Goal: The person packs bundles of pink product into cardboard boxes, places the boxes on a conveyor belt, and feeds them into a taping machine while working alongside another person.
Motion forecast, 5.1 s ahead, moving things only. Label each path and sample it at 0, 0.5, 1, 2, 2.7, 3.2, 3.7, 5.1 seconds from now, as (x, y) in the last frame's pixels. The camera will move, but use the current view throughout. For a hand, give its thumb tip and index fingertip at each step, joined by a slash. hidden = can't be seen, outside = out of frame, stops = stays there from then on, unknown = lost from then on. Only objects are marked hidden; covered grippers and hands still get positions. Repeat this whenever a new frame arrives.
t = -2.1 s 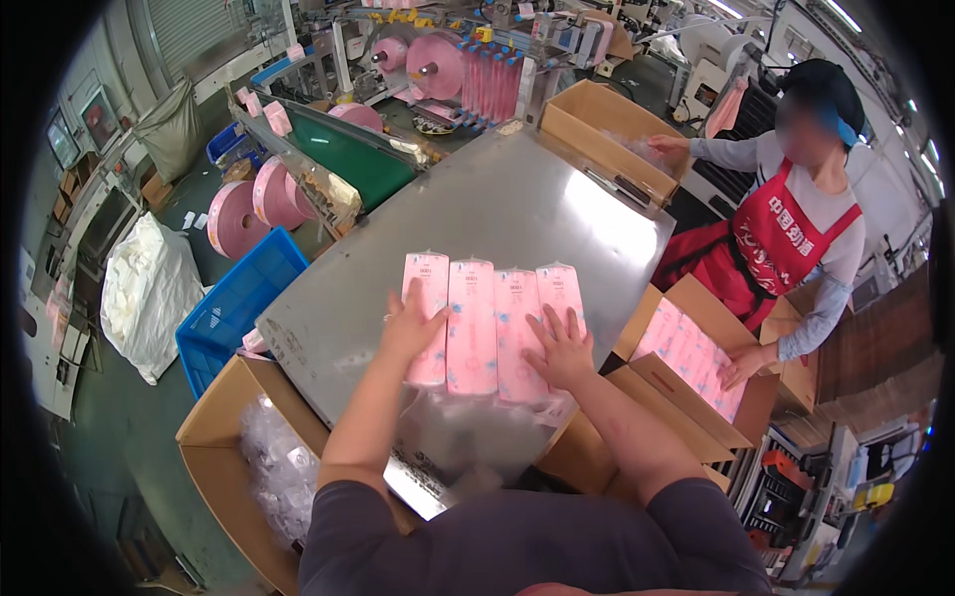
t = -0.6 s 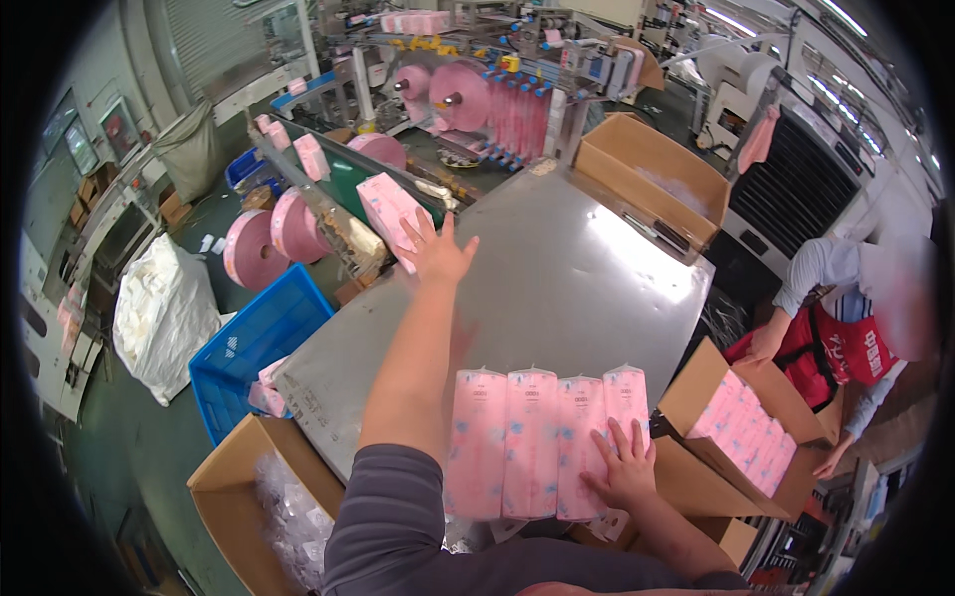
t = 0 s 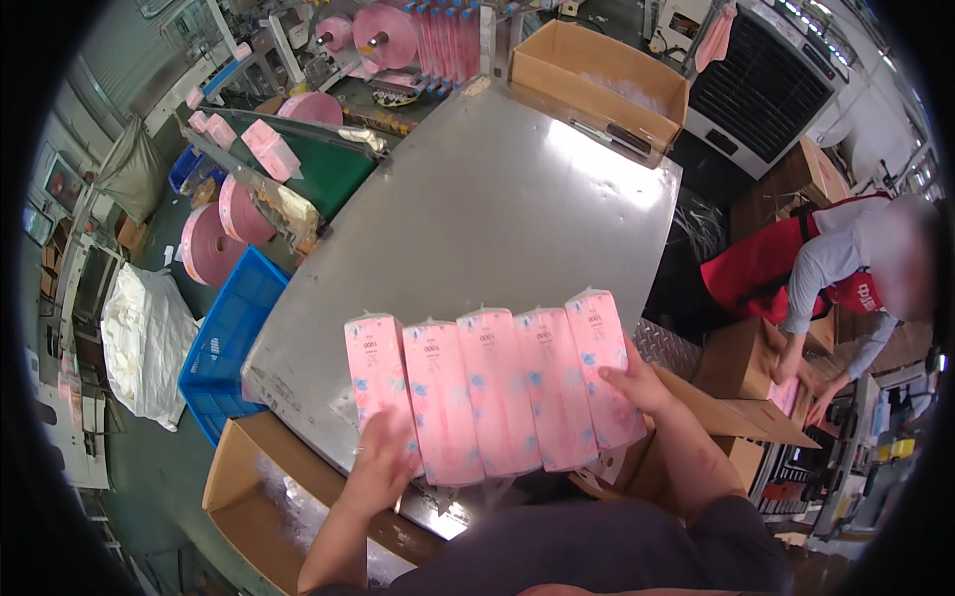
row of four pink tissue packs: (525, 390) (611, 414) (736, 484) (659, 456) (629, 469) stops
pink tissue pack: (380, 390) (436, 419) (650, 459) (606, 445) hidden hidden hidden hidden
pink tissue pack: (270, 149) (270, 149) (270, 149) (270, 149) (564, 322) (585, 293) (593, 300) (597, 338)
pink tissue pack: (219, 131) (219, 131) (219, 131) (219, 131) (219, 131) (520, 322) (529, 327) (536, 296)
pink tissue pack: hidden (272, 142) (272, 142) (272, 142) (272, 142) (272, 142) (415, 249) (512, 510)
left hand: (404, 448)/(395, 425) (382, 393)/(407, 376) (619, 394)/(616, 403) (616, 400)/(613, 374) (539, 284)/(521, 246) (543, 291)/(529, 257) (481, 270)/(463, 249) (487, 489)/(456, 420)
right hand: (603, 369)/(609, 332) (672, 363)/(631, 368) (774, 454)/(758, 448) (638, 475)/(633, 458) (561, 366)/(570, 319) (551, 345)/(559, 297) (545, 340)/(553, 294) (566, 465)/(559, 400)

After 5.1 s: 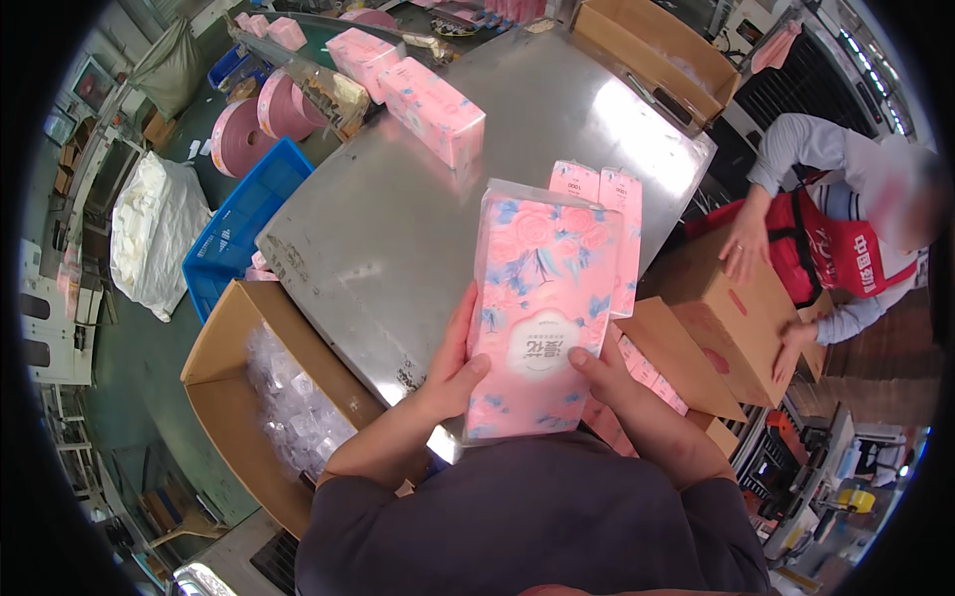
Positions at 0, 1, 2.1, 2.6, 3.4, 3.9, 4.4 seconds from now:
pink tissue pack: (621, 238) (604, 249) (598, 304) (598, 304) (598, 304) (598, 304) (598, 288)
pink tissue pack: (573, 186) (543, 272) (542, 316) stops
pink tissue pack: (540, 313) (395, 323) (435, 361) (432, 371) (423, 369) (455, 318) (491, 319)
left hand: (490, 359)/(473, 287) (427, 347)/(387, 300) (427, 395)/(408, 348) (418, 407)/(401, 356) (396, 395)/(389, 350) (445, 349)/(420, 313) (518, 370)/(507, 317)
right hand: (571, 356)/(572, 298) (552, 320)/(553, 270) (502, 367)/(498, 298) (499, 378)/(493, 309) (492, 388)/(482, 309) (490, 379)/(474, 346) (557, 345)/(571, 294)

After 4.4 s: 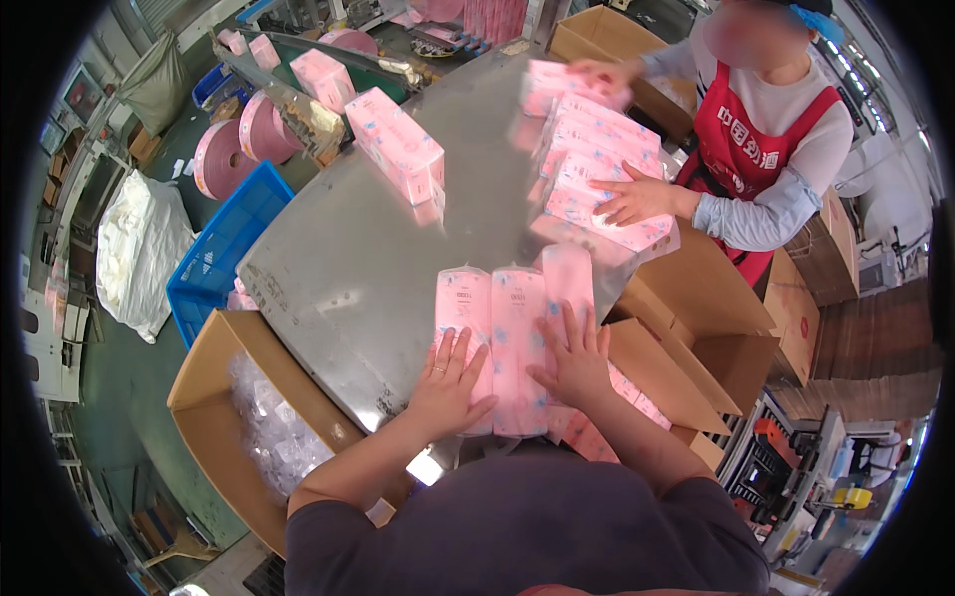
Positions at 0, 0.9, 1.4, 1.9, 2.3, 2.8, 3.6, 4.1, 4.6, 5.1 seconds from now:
pink tissue pack: (570, 316) (580, 297) (577, 312) (579, 315) (770, 429) (664, 473) (676, 483) hidden hidden hidden
pink tissue pack: (519, 350) (528, 302) (531, 304) (548, 311) (779, 410) (690, 466) (726, 479) (726, 479) hidden hidden
pink tissue pack: (464, 349) (470, 324) (470, 324) (472, 324) (689, 401) (651, 446) (713, 468) (713, 468) hidden hidden
pink tissue pack: (394, 145) (413, 293) (410, 303) (420, 306) (636, 354) (641, 429) (725, 463) (725, 463) hidden hidden
pink tissue pack: (322, 79) (322, 79) (388, 170) (368, 293) (523, 318) (572, 389) (587, 404) hidden hidden hidden
brown cardboard box: (649, 402) (649, 402) (649, 402) (649, 402) (649, 402) (649, 402) (703, 470) (720, 466) (694, 469) (761, 474)
left hand: (493, 398)/(480, 346) (436, 313)/(439, 265) (388, 223)/(387, 214) (356, 295)/(366, 284) (466, 275)/(478, 268) (595, 404)/(580, 364) (561, 390)/(552, 351) (613, 458)/(638, 419) (594, 401)/(586, 376) (694, 442)/(683, 423)
right hand: (532, 371)/(544, 321) (536, 343)/(550, 300) (582, 323)/(610, 290) (583, 311)/(562, 302) (788, 407)/(769, 386) (667, 464)/(672, 462) (692, 486)/(710, 475) (673, 465)/(678, 447) (651, 481)/(671, 468) (730, 464)/(739, 453)

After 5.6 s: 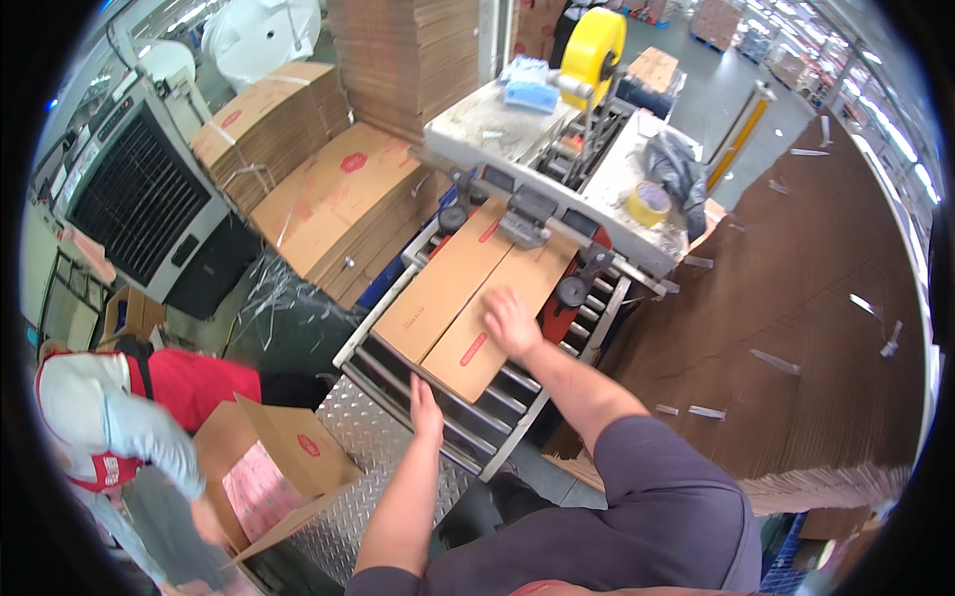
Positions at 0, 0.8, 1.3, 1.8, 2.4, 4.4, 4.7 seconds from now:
brown cardboard box: (477, 295) (500, 477) (500, 477) hidden hidden hidden hidden
brown cardboard box: hidden hidden hidden outside (373, 585) (387, 554) (387, 553)
left hand: (421, 388)/(415, 386) (397, 528)/(404, 531) (376, 586)/(365, 569) outside outside outside/(306, 580) (321, 594)/(313, 583)

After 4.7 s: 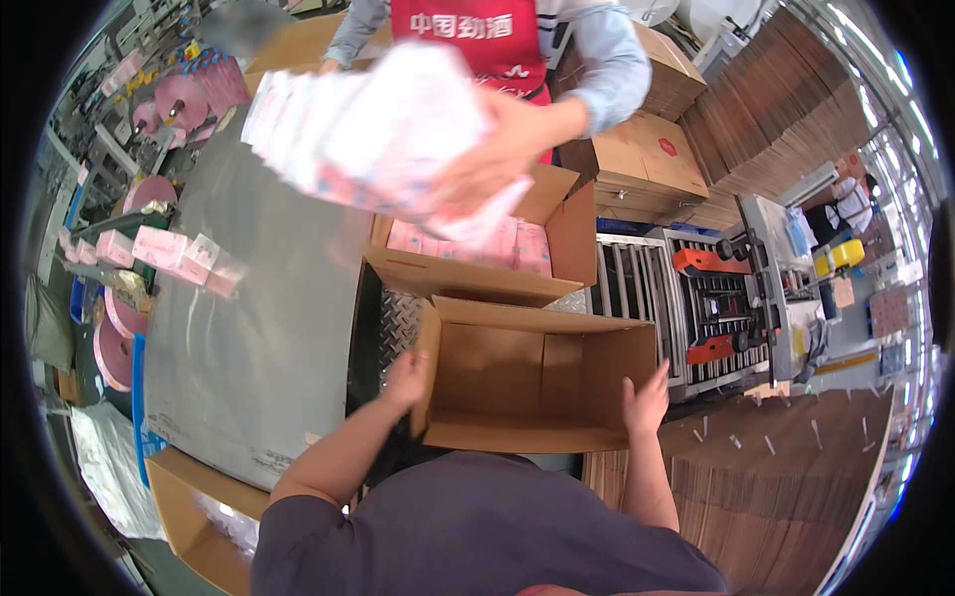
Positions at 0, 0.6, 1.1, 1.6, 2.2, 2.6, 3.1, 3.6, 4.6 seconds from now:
pink tissue pack: (172, 253) (172, 253) (172, 253) (172, 253) (172, 253) (172, 253) (189, 261) (174, 240) (183, 214)
pink tissue pack: (115, 247) (115, 247) (115, 247) (115, 247) (115, 247) (115, 247) (148, 286) (250, 245) (258, 228)
pink tissue pack: hidden hidden (141, 261) (141, 261) (141, 261) (141, 261) (141, 261) (181, 254) (233, 258)
pink tissue pack: hidden hidden hidden hidden hidden (64, 272) (64, 272) (64, 272) (115, 264)
brown cardboard box: (537, 375) (481, 349) (483, 334) (480, 333) (479, 334) (449, 342) stops
small clear plastic packet: hidden hidden hidden (273, 542) (376, 407) hidden hidden hidden hidden
left hand: (417, 355)/(410, 339) (360, 375)/(389, 386) (260, 491)/(250, 489) (272, 534)/(270, 529) (364, 418)/(358, 392) (323, 331)/(310, 313) (222, 235)/(204, 227) (183, 279)/(156, 254) (185, 260)/(179, 261)
right hand: (624, 377)/(653, 363) (624, 348)/(631, 353) (581, 362)/(590, 351) (584, 362)/(588, 354) (570, 368)/(571, 356) (487, 362)/(490, 340) (306, 280)/(300, 231) (263, 256)/(281, 209) (264, 237)/(279, 191)

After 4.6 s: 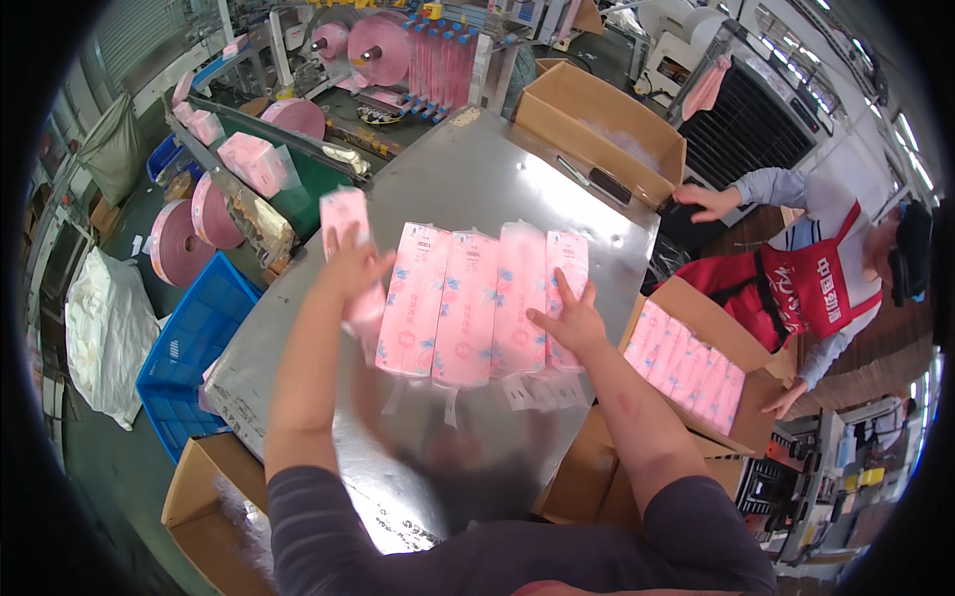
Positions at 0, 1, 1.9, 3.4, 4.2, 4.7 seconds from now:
pink tissue pack: (566, 298) (636, 449) (671, 510) hidden hidden hidden
pink tissue pack: (521, 298) (542, 452) (626, 506) hidden hidden hidden
pink tissue pack: (467, 308) (478, 472) (597, 499) hidden hidden hidden
pink tissue pack: (413, 298) (407, 476) (564, 488) hidden hidden hidden
pink tissue pack: (352, 256) (545, 542) (619, 485) hidden hidden hidden
pink tissue pack: (254, 161) (254, 161) (254, 161) (561, 371) (577, 340) (578, 381)
pink tissue pack: (204, 127) (204, 127) (204, 127) (452, 279) (506, 341) (515, 401)
pink tissue pack: hidden (236, 139) (236, 139) (236, 139) (236, 139) (478, 390)
pink tissue pack: hidden hidden hidden (244, 152) (340, 233) (407, 391)
left hand: (392, 267)/(373, 256) (367, 438)/(395, 435) (546, 515)/(571, 486) (501, 311)/(482, 273) (407, 227)/(383, 211) (462, 443)/(450, 409)
right hand: (532, 317)/(561, 274) (627, 417)/(600, 404) (626, 520)/(632, 493) (546, 402)/(569, 353) (528, 367)/(537, 326) (533, 423)/(535, 380)

